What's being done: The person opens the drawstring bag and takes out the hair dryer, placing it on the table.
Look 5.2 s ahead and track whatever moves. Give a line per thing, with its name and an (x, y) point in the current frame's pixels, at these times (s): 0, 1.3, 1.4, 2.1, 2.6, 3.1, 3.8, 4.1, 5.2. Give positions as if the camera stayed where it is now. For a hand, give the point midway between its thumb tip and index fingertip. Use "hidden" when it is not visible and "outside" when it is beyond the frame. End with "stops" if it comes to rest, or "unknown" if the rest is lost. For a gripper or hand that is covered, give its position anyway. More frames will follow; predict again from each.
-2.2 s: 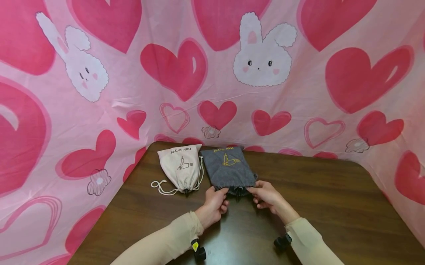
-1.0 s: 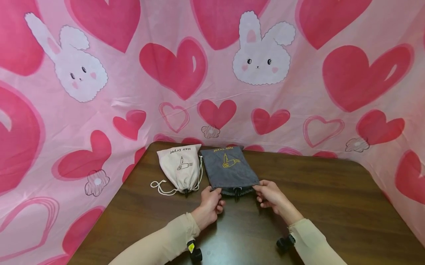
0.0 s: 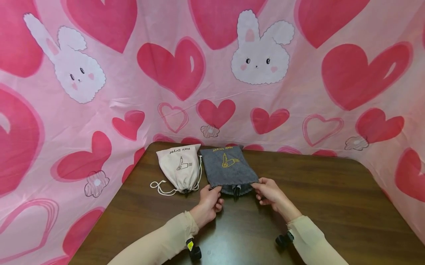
left hand: (220, 188) (214, 188) (216, 187) (215, 188) (211, 189) (211, 190) (213, 198) (205, 187) (212, 182)
right hand: (254, 187) (258, 187) (257, 186) (257, 189) (260, 189) (261, 189) (264, 187) (259, 195) (244, 198)

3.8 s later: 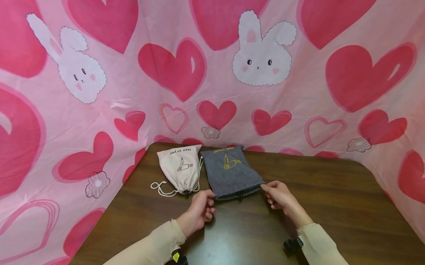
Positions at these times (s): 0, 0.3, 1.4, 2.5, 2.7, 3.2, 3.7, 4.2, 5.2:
white hair dryer with black cord: (240, 195) (240, 195) (241, 197) (254, 195) (256, 194) (258, 192) (261, 192) (262, 191) (265, 189)
left hand: (214, 199) (206, 188) (212, 184) (221, 173) (215, 152) stops
right hand: (265, 189) (260, 197) (245, 200) (255, 197) (257, 197) (257, 196) (260, 195) stops

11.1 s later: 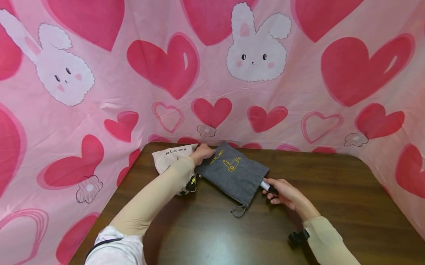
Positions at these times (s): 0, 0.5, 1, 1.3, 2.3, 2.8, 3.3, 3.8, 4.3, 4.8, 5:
right hand: (264, 185) (263, 186) (262, 184) (262, 184) (265, 185) (266, 186) (268, 187) (269, 188) (271, 188) stops

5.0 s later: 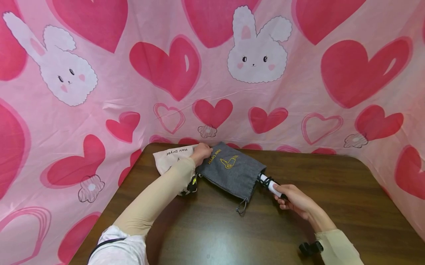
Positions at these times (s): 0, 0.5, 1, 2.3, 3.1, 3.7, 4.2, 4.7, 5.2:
white hair dryer with black cord: (271, 185) (272, 185) (272, 184) (273, 182) (272, 180) (273, 178) stops
right hand: (273, 190) (275, 191) (276, 191) (281, 192) (282, 191) (285, 190) (286, 191) stops

